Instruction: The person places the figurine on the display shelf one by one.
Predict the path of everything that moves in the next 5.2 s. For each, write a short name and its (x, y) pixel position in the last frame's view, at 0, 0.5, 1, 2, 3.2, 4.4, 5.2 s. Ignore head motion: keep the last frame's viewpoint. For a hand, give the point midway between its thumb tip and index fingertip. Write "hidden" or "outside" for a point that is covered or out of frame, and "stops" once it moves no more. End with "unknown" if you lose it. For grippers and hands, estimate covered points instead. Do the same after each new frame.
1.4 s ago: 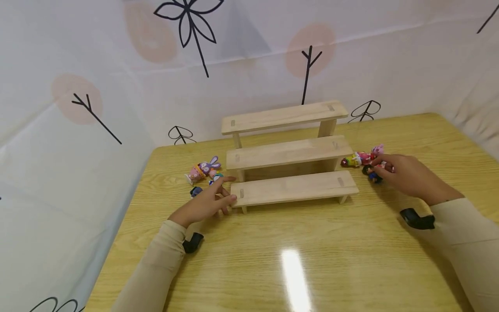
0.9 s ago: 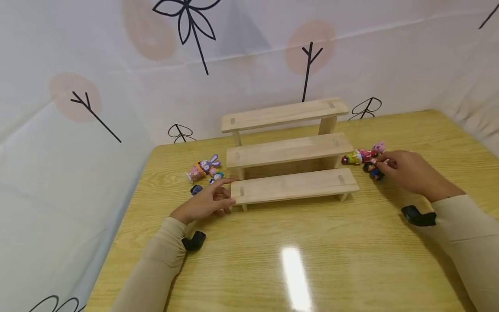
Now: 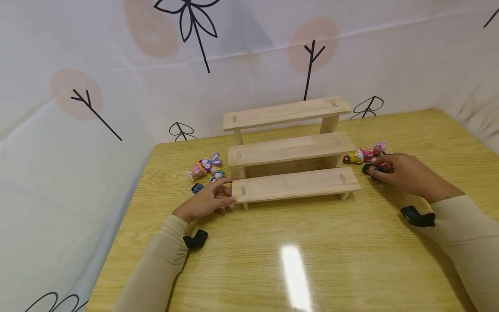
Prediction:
toy man with black cap and blue jacket: (373, 172) (375, 175) (375, 175) (374, 159) (351, 152) (282, 149) (254, 148)
right hand: (378, 169) (379, 178) (379, 178) (375, 156) (360, 150) (288, 144) (259, 144)

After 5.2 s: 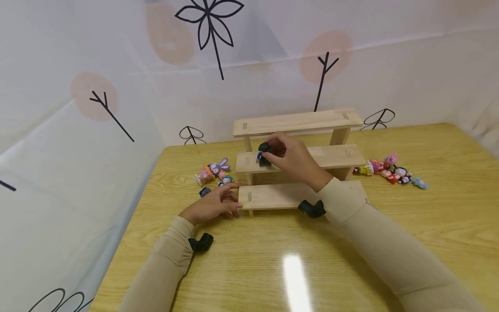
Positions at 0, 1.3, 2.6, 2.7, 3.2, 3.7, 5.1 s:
toy man with black cap and blue jacket: (264, 154) (251, 155) stops
right hand: (270, 150) (257, 148) (279, 157) (284, 158) (308, 162) (342, 155) (378, 159)

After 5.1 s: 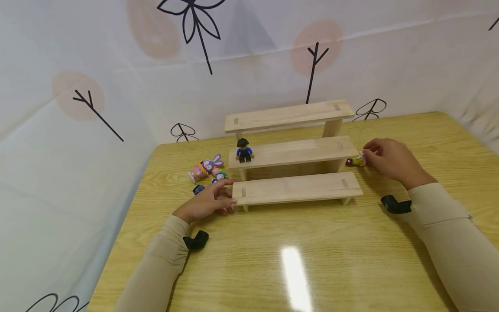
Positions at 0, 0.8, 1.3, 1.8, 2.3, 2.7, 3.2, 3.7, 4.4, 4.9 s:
pink bear ice-cream figurine: (361, 159) (362, 158) (365, 159) (365, 156) (367, 145) (368, 138) (367, 132) (359, 130) (322, 136) (301, 138)
right hand: (371, 150) (367, 154) (365, 156) (363, 154) (367, 141) (370, 133) (372, 130) (362, 132) (326, 134) (305, 136)

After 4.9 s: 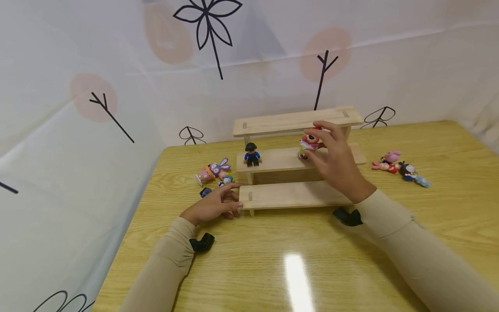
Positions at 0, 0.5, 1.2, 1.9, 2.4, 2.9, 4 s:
pink bear ice-cream figurine: (310, 143) (291, 145) (278, 148) stops
right hand: (313, 142) (293, 145) (283, 147) (284, 144) (283, 145) (283, 144) (349, 149)

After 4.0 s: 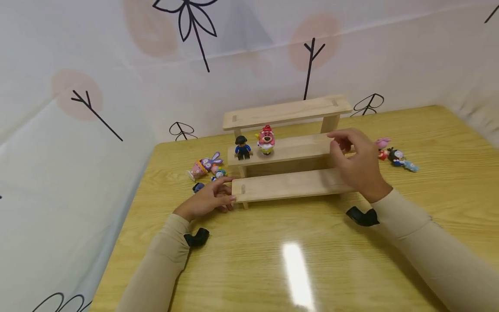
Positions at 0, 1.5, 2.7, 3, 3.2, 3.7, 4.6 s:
small purple figurine with pink hat: (382, 144) (382, 144) (375, 143) (375, 143) (375, 143) (370, 144) (366, 148)
right hand: (339, 138) (387, 135) (381, 140) (381, 140) (381, 140) stops

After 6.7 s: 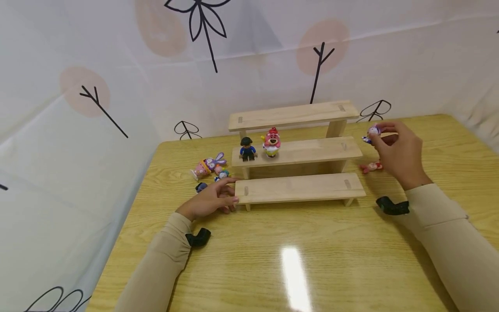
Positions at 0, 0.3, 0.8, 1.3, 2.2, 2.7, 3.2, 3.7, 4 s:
small purple figurine with pink hat: (373, 134) (376, 127) (363, 124) (326, 131) (295, 146) stops
right hand: (382, 130) (385, 122) (373, 120) (334, 129) (302, 144) (301, 145) (305, 143) (340, 141) (371, 144)

